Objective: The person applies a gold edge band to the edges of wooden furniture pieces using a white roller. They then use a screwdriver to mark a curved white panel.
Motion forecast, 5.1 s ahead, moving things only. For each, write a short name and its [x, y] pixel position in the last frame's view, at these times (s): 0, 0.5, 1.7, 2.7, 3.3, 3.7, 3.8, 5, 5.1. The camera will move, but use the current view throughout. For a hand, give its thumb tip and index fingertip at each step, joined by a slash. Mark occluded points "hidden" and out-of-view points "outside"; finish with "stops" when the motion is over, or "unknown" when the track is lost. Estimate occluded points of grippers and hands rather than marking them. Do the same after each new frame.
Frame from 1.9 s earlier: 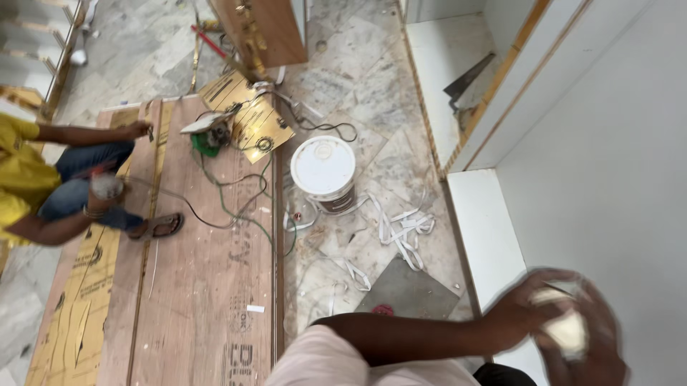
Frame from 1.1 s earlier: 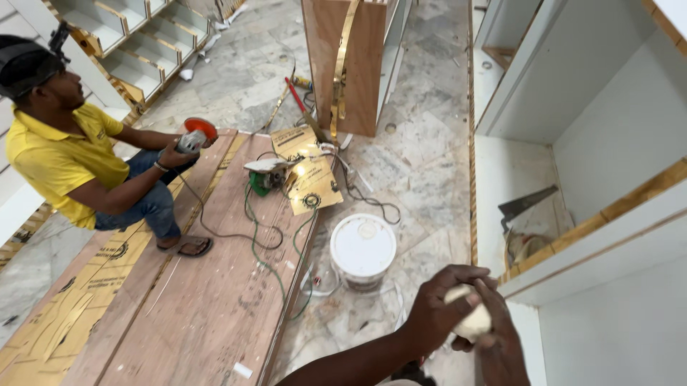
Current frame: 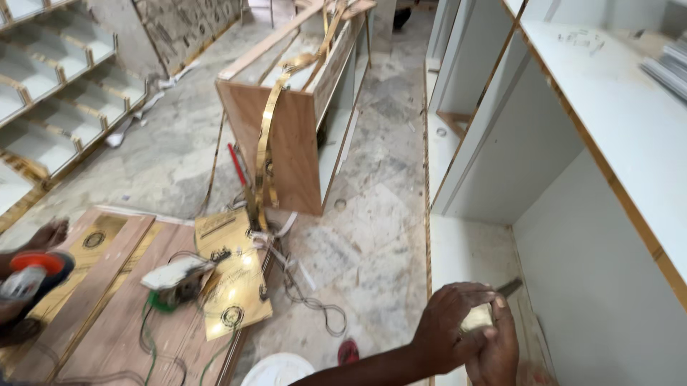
cream-white tape ball: [477, 318] [434, 190] [401, 71] [389, 22] [398, 19] [384, 9] [378, 13] [344, 9] [344, 10]
left hand: [494, 331]/[490, 299] [444, 194]/[436, 168] [404, 64]/[401, 57] [393, 16]/[388, 11] [400, 10]/[397, 4] [380, 3]/[377, 2] [369, 4]/[367, 2] outside outside
right hand: [502, 304]/[479, 291] [457, 169]/[433, 177] [412, 54]/[393, 65] [393, 12]/[379, 21] [402, 17]/[391, 26] [382, 12]/[380, 15] [378, 9]/[376, 12] [342, 4]/[337, 11] [342, 5]/[337, 12]

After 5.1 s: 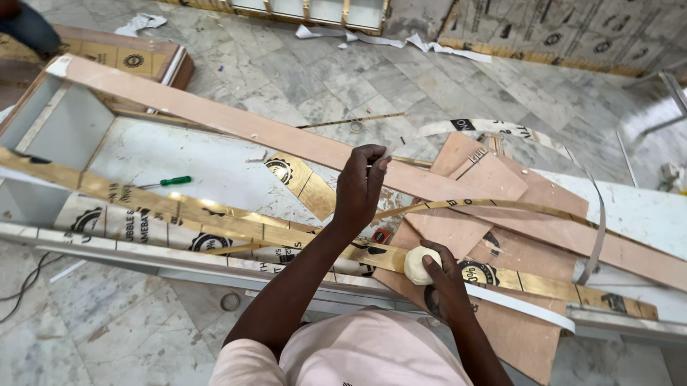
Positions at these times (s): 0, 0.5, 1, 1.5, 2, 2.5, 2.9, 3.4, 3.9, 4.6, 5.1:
cream-white tape ball: [422, 265] [430, 266] [481, 278] [489, 252] [497, 245] [573, 275] hidden hidden hidden hidden [529, 373]
gold edge band with white back: [526, 308] [526, 308] [526, 308] [526, 308] [526, 308] [526, 308] [502, 305] [525, 306] [599, 306] [619, 322] [555, 332]
white edge band with black print: [521, 132] [537, 239] [571, 270] [567, 266] [524, 251] stops
left hand: [383, 161]/[381, 151] [414, 232]/[416, 217] [418, 249]/[435, 239] [415, 271]/[427, 246] [412, 275]/[417, 269] [420, 245]/[417, 241] [424, 285]/[438, 267] [428, 275]/[435, 268] [435, 257]/[431, 256] [429, 269]/[433, 262] [426, 268]/[430, 263]
right hand: [426, 257]/[420, 245] [445, 260]/[438, 246] [484, 277]/[491, 267] [464, 260]/[507, 241] [477, 256]/[516, 237] [606, 299]/[590, 274] [505, 314]/[524, 297] [550, 329]/[567, 321] [633, 328]/[638, 335] [564, 272]/[569, 267] [563, 371]/[547, 361]

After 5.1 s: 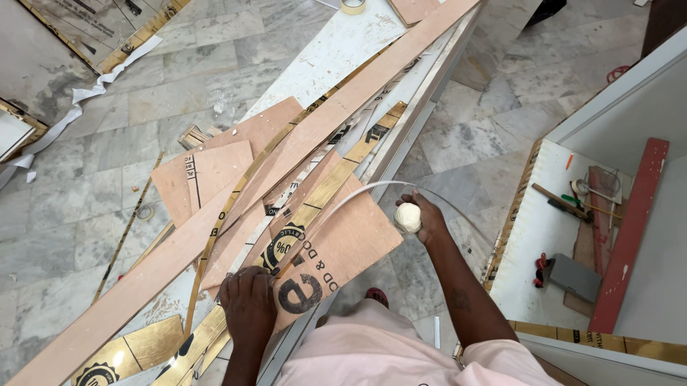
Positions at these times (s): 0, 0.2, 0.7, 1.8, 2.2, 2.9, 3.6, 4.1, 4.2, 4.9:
cream-white tape ball: [408, 217] [407, 209] [414, 156] [369, 161] [380, 151] [376, 150] [369, 160] [267, 258] [258, 284] [263, 290]
gold edge band with white back: [384, 183] [389, 190] [400, 145] [370, 134] [383, 131] [359, 145] [356, 141] [305, 201] [288, 224] [234, 312]
left hand: [270, 283]/[267, 278] [275, 288]/[272, 285] [266, 282]/[266, 282] [255, 285]/[252, 287] [250, 295]/[248, 297] [247, 317]/[241, 315] [252, 323]/[239, 317] [244, 326]/[235, 309] [242, 332]/[229, 315] [222, 355]/[214, 351]
right hand: [416, 192]/[406, 198] [416, 189]/[408, 187] [426, 129]/[422, 127] [364, 135]/[379, 126] [389, 125]/[379, 125] [370, 128]/[374, 132] [368, 134]/[375, 132] [257, 259]/[247, 251] [247, 285]/[238, 279] [249, 303]/[243, 292]

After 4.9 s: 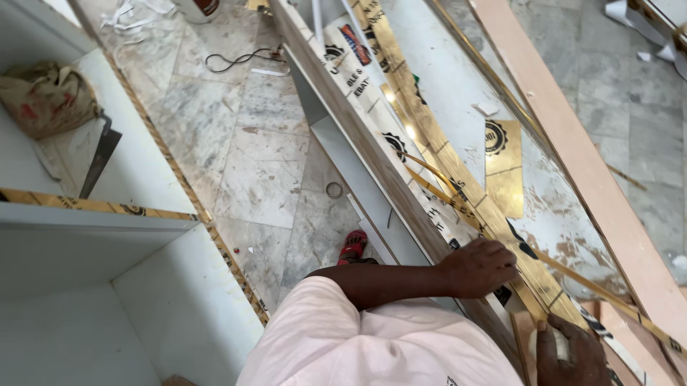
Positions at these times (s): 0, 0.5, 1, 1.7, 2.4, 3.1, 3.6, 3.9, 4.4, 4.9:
cream-white tape ball: [553, 345] [523, 290] [460, 175] [441, 170] [494, 264] outside outside outside outside outside
gold edge band with white back: [535, 302] [502, 250] [476, 218] [490, 240] outside stops
left hand: [501, 280]/[509, 275] [514, 261]/[524, 258] [464, 196]/[469, 155] [448, 181]/[449, 153] [500, 276]/[515, 247] outside outside outside outside outside
right hand: [542, 324]/[553, 319] [548, 268]/[555, 269] [451, 211]/[478, 192] [446, 220]/[465, 203] [469, 275]/[523, 254] outside outside outside outside outside

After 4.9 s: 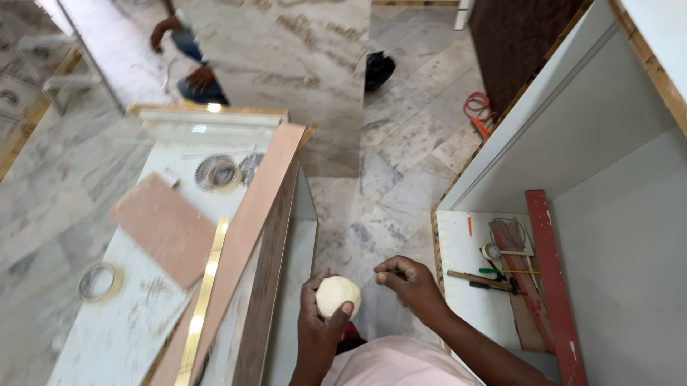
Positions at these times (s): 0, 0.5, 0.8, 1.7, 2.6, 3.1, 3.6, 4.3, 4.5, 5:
cream-white tape ball: [338, 298] [357, 185] [372, 123] outside [369, 1] [369, 3] outside outside outside outside
left hand: [348, 298]/[326, 271] [369, 189]/[357, 171] [379, 118]/[371, 114] outside outside outside outside/[368, 3] outside outside outside
right hand: [380, 273]/[378, 271] [394, 154]/[390, 160] [396, 103]/[398, 105] outside outside outside outside outside outside outside

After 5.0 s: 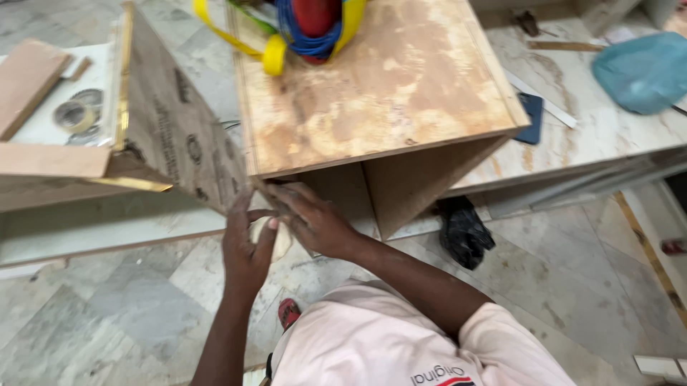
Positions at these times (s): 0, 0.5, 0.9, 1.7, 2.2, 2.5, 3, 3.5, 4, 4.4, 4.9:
cream-white tape ball: [275, 238] [254, 254] [181, 256] [186, 237] [173, 198] [73, 201] outside outside outside outside outside
left hand: [274, 221]/[249, 189] [236, 238]/[238, 222] [159, 248]/[186, 230] [159, 234]/[177, 221] [137, 195]/[136, 188] [26, 195]/[63, 171] outside outside outside outside outside
right hand: [284, 217]/[272, 185] [255, 274]/[247, 232] [179, 270]/[172, 235] [177, 225]/[160, 203] [206, 156]/[175, 169] [40, 214]/[71, 175] outside outside outside outside outside

